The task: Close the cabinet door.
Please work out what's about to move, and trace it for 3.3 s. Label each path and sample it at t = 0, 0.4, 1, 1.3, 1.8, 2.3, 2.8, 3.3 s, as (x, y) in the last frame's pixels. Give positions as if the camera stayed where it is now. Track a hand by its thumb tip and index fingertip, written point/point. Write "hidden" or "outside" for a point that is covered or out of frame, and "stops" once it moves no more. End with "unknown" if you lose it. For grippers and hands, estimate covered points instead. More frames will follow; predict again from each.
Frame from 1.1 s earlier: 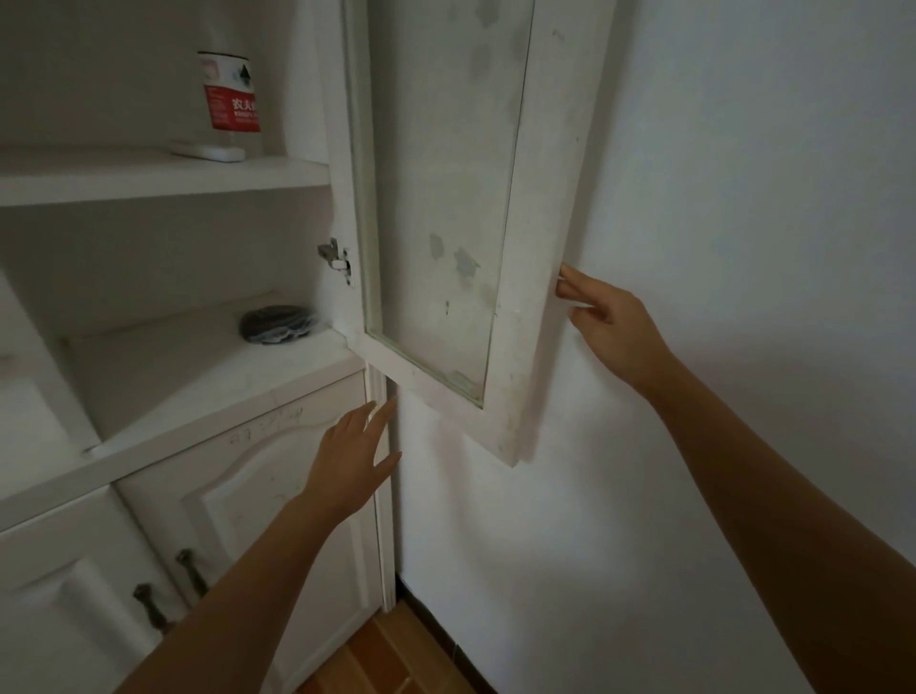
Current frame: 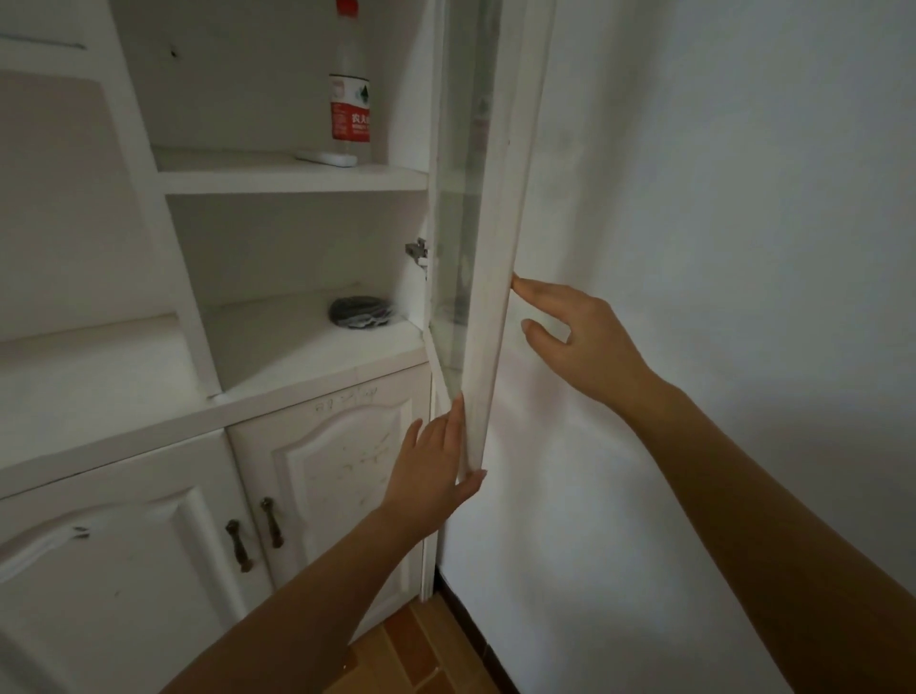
white glass-paneled cabinet door: (479, 200) (444, 206) (359, 195) (341, 177) (319, 170) (322, 175) (318, 172) (315, 169)
left hand: (489, 462)/(454, 391) (439, 469)/(412, 399) (317, 428)/(290, 355) (271, 401)/(241, 317) (231, 369)/(201, 291) (229, 363)/(206, 289) (226, 356)/(200, 284) (214, 350)/(194, 278)
right hand: (524, 320)/(510, 270) (469, 329)/(451, 262) (381, 338)/(367, 268) (347, 323)/(328, 258) (310, 316)/(292, 257) (296, 323)/(292, 261) (292, 322)/(288, 256) (304, 318)/(292, 265)

